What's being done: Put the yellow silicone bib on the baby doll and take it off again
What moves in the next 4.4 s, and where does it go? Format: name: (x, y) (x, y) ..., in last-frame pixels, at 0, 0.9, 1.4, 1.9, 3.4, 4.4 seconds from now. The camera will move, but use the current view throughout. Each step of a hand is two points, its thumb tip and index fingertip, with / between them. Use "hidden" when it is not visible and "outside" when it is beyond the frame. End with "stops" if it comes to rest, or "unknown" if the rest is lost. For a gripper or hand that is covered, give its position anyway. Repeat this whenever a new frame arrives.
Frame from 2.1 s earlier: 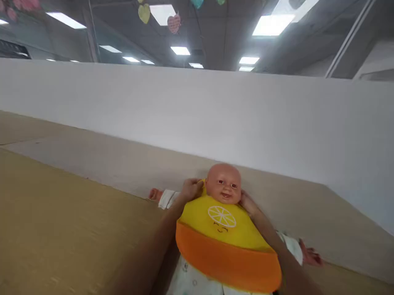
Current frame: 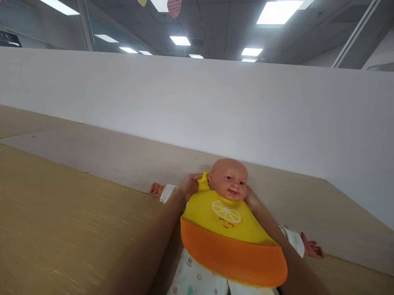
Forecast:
left hand: (205, 177)/(213, 177) (208, 178)/(206, 181) (206, 178)/(204, 183) (207, 178)/(205, 182) (205, 180)/(203, 183) (207, 178)/(210, 180)

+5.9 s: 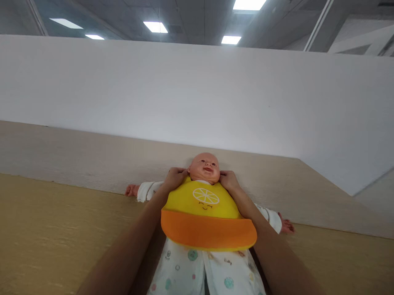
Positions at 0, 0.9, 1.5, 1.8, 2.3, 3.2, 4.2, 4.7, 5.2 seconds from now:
yellow silicone bib with orange pocket: (207, 211) (207, 211) (206, 211) (205, 208) (200, 201) (203, 200) (204, 203) stops
left hand: (189, 172)/(191, 177) (188, 170)/(189, 177) (187, 174)/(188, 171) (185, 182)/(187, 177) (185, 176)/(182, 176) (170, 186)/(167, 178) (142, 204)/(148, 195) (141, 202)/(147, 193) (150, 258)/(158, 248)
right hand: (218, 179)/(211, 177) (217, 178)/(210, 176) (220, 177)/(221, 171) (228, 191)/(225, 182) (225, 192)/(222, 187) (235, 193)/(228, 186) (261, 225)/(258, 207) (263, 223)/(261, 205) (265, 271)/(259, 244)

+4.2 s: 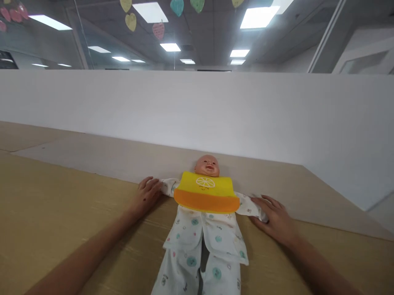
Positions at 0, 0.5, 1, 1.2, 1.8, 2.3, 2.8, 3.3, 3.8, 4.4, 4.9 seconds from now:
yellow silicone bib with orange pocket: (206, 192) (206, 192) (206, 192) (206, 192) (206, 192) (206, 192) (206, 192) (206, 192) (206, 192) (204, 202) (201, 254)
baby doll in white patterned pajamas: (204, 216) (204, 216) (204, 216) (204, 216) (204, 216) (204, 216) (204, 216) (204, 216) (204, 216) (204, 218) (203, 258)
left hand: (158, 192)/(163, 186) (157, 191)/(161, 185) (164, 229)/(169, 222) (169, 255)/(169, 240) (161, 240)/(168, 233) (164, 238)/(169, 223) (168, 234)/(173, 230) (160, 207)/(168, 203) (189, 166)/(191, 169) (191, 171)/(193, 171) (185, 206)/(190, 189)
right hand: (253, 216)/(251, 202) (255, 215)/(253, 200) (251, 246)/(246, 226) (244, 274)/(235, 240) (239, 266)/(236, 238) (240, 255)/(237, 233) (240, 256)/(237, 233) (259, 240)/(250, 230) unknown

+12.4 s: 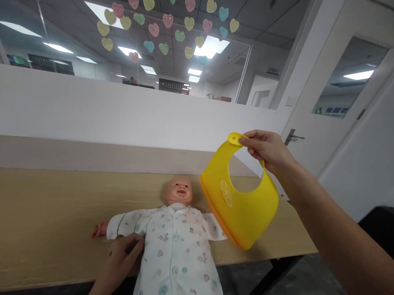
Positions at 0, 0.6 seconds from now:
yellow silicone bib with orange pocket: (237, 201) (231, 186)
left hand: (145, 241)/(141, 254) (145, 241)/(146, 243)
right hand: (235, 141)/(243, 140) (250, 156)/(252, 155)

